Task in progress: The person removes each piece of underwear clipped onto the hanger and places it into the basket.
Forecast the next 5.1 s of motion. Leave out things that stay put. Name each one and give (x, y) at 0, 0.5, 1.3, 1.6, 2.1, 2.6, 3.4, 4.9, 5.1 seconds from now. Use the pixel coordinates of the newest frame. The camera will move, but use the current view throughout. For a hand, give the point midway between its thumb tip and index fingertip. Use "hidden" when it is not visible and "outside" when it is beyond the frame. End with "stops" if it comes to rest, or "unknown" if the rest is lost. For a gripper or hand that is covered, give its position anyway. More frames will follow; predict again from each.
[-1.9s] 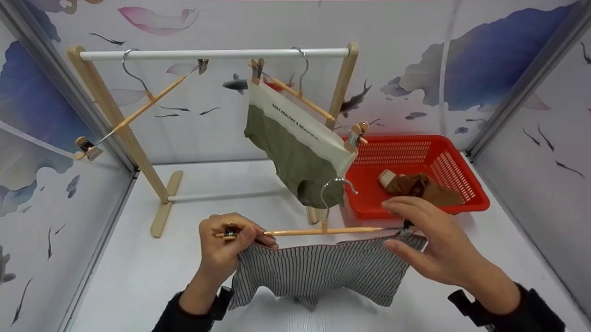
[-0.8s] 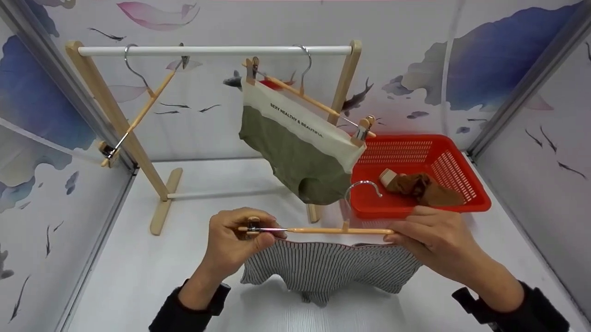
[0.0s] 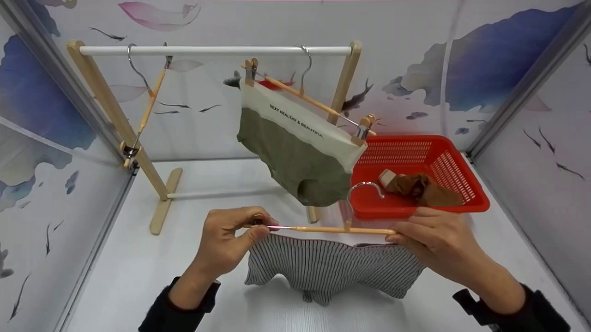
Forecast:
wooden clip hanger: (344, 230) (344, 230) (343, 230) (341, 230) (341, 233) (335, 236) (329, 238) (333, 238) (334, 238)
gray striped underwear: (331, 266) (365, 275) (364, 277) (365, 276) (368, 278) (370, 277) (370, 279) (374, 276) (361, 279)
left hand: (279, 226) (277, 226) (290, 226) (302, 230) (303, 238) (296, 242) (287, 245) (291, 248) (291, 248)
right hand: (392, 239) (391, 239) (389, 238) (387, 237) (388, 239) (395, 234) (412, 233) (420, 231) (421, 231)

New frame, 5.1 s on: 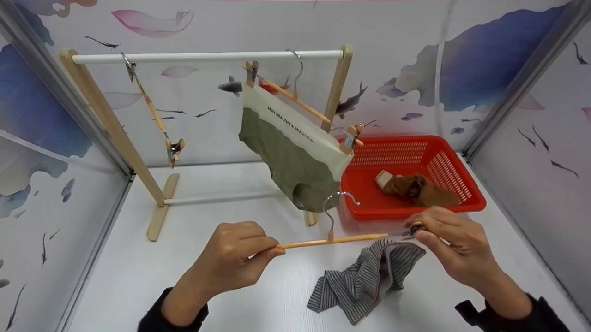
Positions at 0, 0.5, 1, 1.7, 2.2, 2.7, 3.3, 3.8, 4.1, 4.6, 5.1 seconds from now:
wooden clip hanger: (330, 241) (326, 239) (307, 234) (261, 232) (233, 214) (214, 190) (211, 163) (209, 134) (201, 111) (204, 89) (209, 100)
gray striped underwear: (365, 280) (365, 280) (365, 280) (365, 280) (365, 280) (365, 280) (345, 287) (348, 293) (350, 295) (357, 286) (379, 259)
left hand: (287, 252) (285, 251) (264, 251) (219, 258) (197, 248) (185, 231) (192, 204) (190, 176) (185, 154) (192, 131) (196, 136)
right hand: (415, 232) (408, 227) (404, 229) (371, 256) (357, 270) (350, 278) (350, 286) (357, 284) (362, 283) (375, 272) (390, 248)

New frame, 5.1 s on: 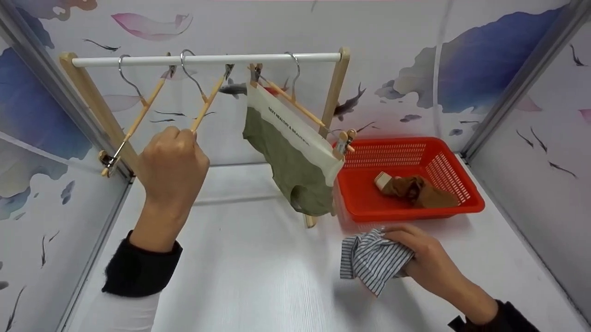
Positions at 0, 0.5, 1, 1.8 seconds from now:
gray striped underwear: (376, 260) (395, 221) (408, 190) (397, 163)
left hand: (195, 138) (202, 143) (206, 153) (204, 175)
right hand: (389, 249) (412, 210) (426, 180) (416, 154)

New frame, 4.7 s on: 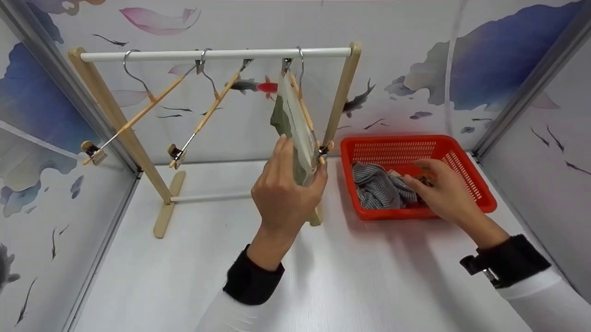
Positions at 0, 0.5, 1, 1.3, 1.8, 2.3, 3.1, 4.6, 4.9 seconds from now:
wooden clip hanger: (301, 100) (300, 100) (300, 99) (290, 97) (274, 97) (266, 136) (270, 165) (338, 228) (339, 227)
green and cream underwear: (295, 132) (306, 136) (303, 150) (297, 147) (282, 149) (272, 185) (281, 209) (323, 266) (324, 266)
left hand: (313, 152) (290, 138) (290, 134) (288, 137) (266, 141) (244, 174) (226, 202) (282, 238) (285, 236)
right hand: (411, 173) (407, 182) (406, 186) (407, 188) (407, 185) (397, 188) (398, 182) (388, 227) (389, 231)

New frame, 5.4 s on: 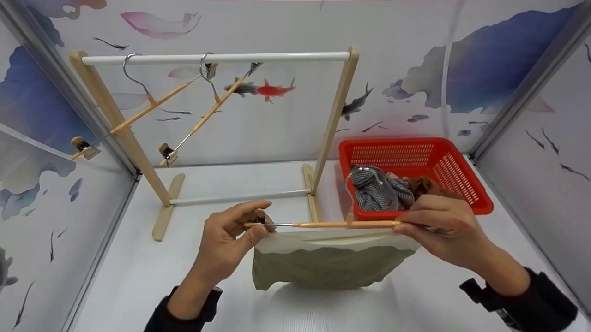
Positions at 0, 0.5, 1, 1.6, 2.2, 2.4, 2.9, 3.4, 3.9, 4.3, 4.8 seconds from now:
wooden clip hanger: (349, 224) (353, 221) (353, 221) (351, 222) (349, 222) (350, 223) (348, 226) (345, 230) (343, 231) (335, 228) (334, 228)
green and cream underwear: (331, 260) (334, 259) (334, 255) (334, 258) (385, 271) (396, 273) (387, 274) stops
left hand: (276, 217) (280, 216) (279, 217) (279, 219) (278, 218) (278, 217) (294, 223) (301, 239) (299, 242) (292, 241) (290, 241)
right hand: (401, 230) (404, 229) (405, 230) (402, 230) (401, 231) (402, 230) (399, 232) (396, 234) (398, 232) (411, 220) (414, 221)

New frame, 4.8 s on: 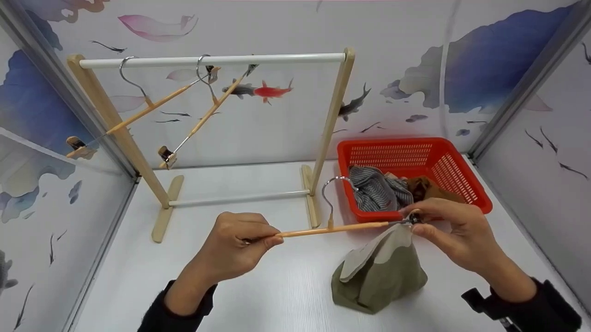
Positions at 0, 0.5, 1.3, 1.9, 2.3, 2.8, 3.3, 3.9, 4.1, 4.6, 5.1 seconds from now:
wooden clip hanger: (331, 229) (330, 229) (313, 218) (295, 202) (284, 193) (273, 182) (269, 171) (268, 143) (269, 135) (268, 98) (270, 100)
green and cream underwear: (380, 273) (375, 282) (375, 282) (375, 282) (375, 282) (363, 280) (364, 280) (364, 282) (366, 282) (366, 279) (371, 266)
left hand: (287, 242) (286, 242) (273, 238) (259, 233) (254, 228) (244, 220) (244, 208) (248, 182) (250, 173) (253, 141) (258, 136)
right hand: (411, 221) (413, 218) (404, 229) (384, 249) (374, 267) (369, 281) (373, 284) (376, 282) (376, 280) (379, 278) (386, 267)

